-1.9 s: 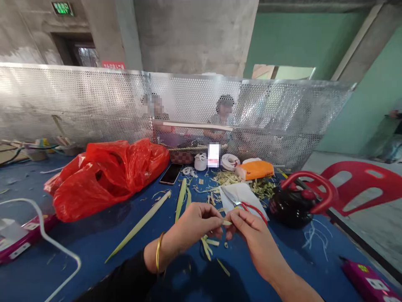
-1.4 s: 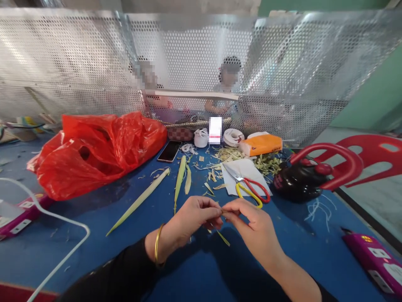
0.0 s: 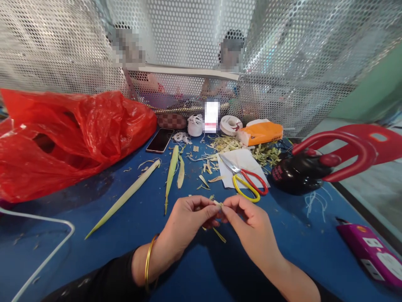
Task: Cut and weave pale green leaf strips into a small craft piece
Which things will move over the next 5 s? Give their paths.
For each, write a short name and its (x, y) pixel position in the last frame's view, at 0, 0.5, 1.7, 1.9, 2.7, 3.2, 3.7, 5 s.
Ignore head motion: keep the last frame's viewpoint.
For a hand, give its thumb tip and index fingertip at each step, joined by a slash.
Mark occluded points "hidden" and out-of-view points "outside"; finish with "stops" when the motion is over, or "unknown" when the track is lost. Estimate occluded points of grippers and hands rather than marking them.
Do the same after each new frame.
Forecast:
scissors with red and yellow handles: (239, 171) (239, 171) (239, 171) (239, 171) (239, 173) (239, 173) (246, 172) (227, 197)
small folded leaf strip: (219, 205) (215, 205) (216, 206) (216, 205) (212, 196) (206, 190) (203, 187) (197, 185)
left hand: (223, 204)/(219, 211) (219, 205)/(218, 212) (218, 208)/(221, 213) (220, 207)/(222, 212) (213, 196)/(215, 199) (208, 190)/(210, 194) (205, 186)/(207, 190) (201, 184)/(204, 191)
right hand: (224, 206)/(223, 213) (221, 207)/(221, 217) (220, 205)/(219, 214) (219, 205)/(220, 209) (254, 190)/(246, 172) (254, 192)/(249, 175) (246, 188)/(245, 170) (230, 214)/(225, 194)

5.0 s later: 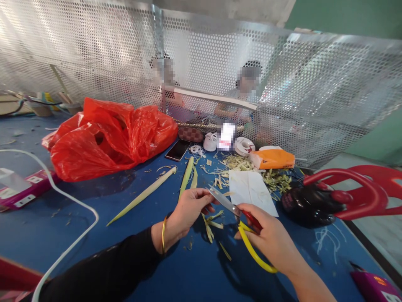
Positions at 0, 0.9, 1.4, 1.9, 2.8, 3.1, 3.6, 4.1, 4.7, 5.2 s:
scissors with red and yellow handles: (237, 212) (237, 205) (239, 202) stops
small folded leaf strip: (212, 195) (223, 211) (227, 213) (235, 211) hidden hidden hidden hidden hidden hidden
woven pale green leaf craft piece: (210, 223) (210, 223) (210, 223) (212, 223) (230, 213) (233, 220) (235, 217) (229, 214) (231, 223) (232, 229)
left hand: (216, 195)/(218, 202) (225, 207)/(221, 214) (230, 212)/(230, 224) (209, 208)/(217, 212) (228, 212)/(220, 217) (231, 219)/(226, 223) (233, 214)/(230, 215) (230, 216)/(234, 217) (234, 228)/(236, 228) (233, 222)/(235, 235)
right hand: (239, 230)/(236, 210) (240, 210)/(238, 206) (232, 217)/(227, 218) (238, 212)/(236, 215) (238, 223)/(236, 227) (238, 220)/(235, 224) (240, 216)/(237, 215) (242, 218)/(239, 220) (237, 222)/(236, 227) (235, 221)/(237, 223)

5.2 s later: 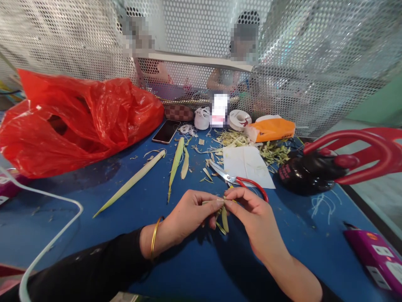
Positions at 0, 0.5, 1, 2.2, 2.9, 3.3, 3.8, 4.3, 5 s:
left hand: (224, 201)/(227, 213) (220, 196)/(218, 214) (222, 204)/(226, 215) (227, 207)/(223, 212) (228, 215)/(227, 217) (228, 205)/(223, 217) (224, 206)/(222, 212) (222, 208)/(220, 214) (222, 213)/(222, 219)
right hand: (226, 200)/(228, 202) (225, 206)/(220, 200) (227, 201)/(228, 207) (224, 201)/(224, 209) (225, 200)/(227, 212) (226, 200)/(227, 210) (234, 201)/(217, 190) (229, 202)/(224, 207) (223, 206)/(226, 216)

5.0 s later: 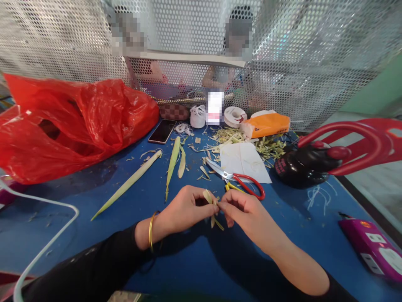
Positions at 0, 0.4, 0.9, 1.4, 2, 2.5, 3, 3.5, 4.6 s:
left hand: (218, 210)/(218, 215) (217, 203)/(215, 207) (219, 208)/(219, 211) (218, 204)/(220, 215) (218, 197)/(216, 205) (223, 206)/(217, 211) (219, 203)/(217, 210) (217, 196)/(217, 199) (222, 195)/(222, 197)
right hand: (219, 202)/(223, 213) (220, 205)/(214, 202) (222, 199)/(221, 208) (221, 198)/(214, 188) (225, 197)/(215, 199) (225, 200)/(223, 210) (220, 198)/(224, 210) (220, 193)/(220, 204) (325, 178)/(326, 173)

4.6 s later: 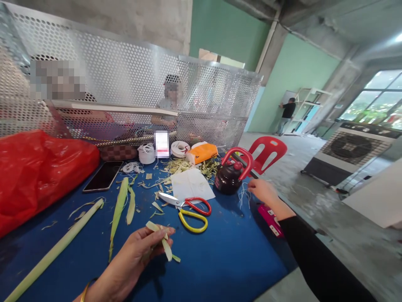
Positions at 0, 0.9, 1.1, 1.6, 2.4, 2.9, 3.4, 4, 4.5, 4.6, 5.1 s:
woven pale green leaf craft piece: (162, 237) (163, 239) (162, 237) (163, 237) (168, 227) (167, 227) (171, 235) (171, 235) (172, 236) (172, 237) (171, 229)
thin white string: (249, 193) (250, 178) (251, 175) (202, 201) (178, 214) (182, 241) (167, 247) hidden hidden hidden hidden
left hand: (170, 228)/(173, 230) (168, 229)/(171, 232) (166, 228)/(170, 231) (168, 229)/(173, 231) (173, 224)/(178, 222) (172, 223)/(176, 224) (177, 231)/(182, 231) (177, 232)/(179, 232) (176, 236)/(177, 240) (176, 237)/(178, 240) (174, 226)/(174, 233)
right hand: (246, 184)/(246, 180) (258, 174)/(254, 174) (257, 169)/(254, 169) (201, 194)/(204, 199) (182, 207)/(184, 215) (183, 229)/(190, 236) (176, 219)/(179, 224) (172, 223)/(177, 229) (172, 224)/(179, 230) (171, 224)/(177, 230) (170, 221)/(177, 233)

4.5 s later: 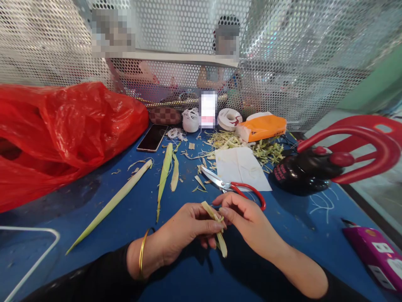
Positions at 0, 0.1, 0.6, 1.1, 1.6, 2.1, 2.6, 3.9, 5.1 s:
woven pale green leaf craft piece: (218, 222) (219, 223) (219, 215) (213, 210) (213, 220) (219, 228) (221, 223) (218, 222) (212, 220)
left hand: (225, 227)/(224, 229) (226, 229)/(226, 230) (226, 217)/(222, 221) (218, 207)/(217, 211) (222, 222)/(218, 226) (226, 233)/(228, 236) (219, 222)/(223, 226) (219, 229)/(220, 233) (219, 223)/(216, 224)
right hand: (219, 208)/(226, 218) (218, 209)/(224, 217) (220, 206)/(225, 221) (215, 209)/(217, 226) (223, 217)/(216, 223) (220, 211)/(222, 219) (212, 214)/(220, 224) (219, 209)/(224, 220) (222, 217)/(217, 225)

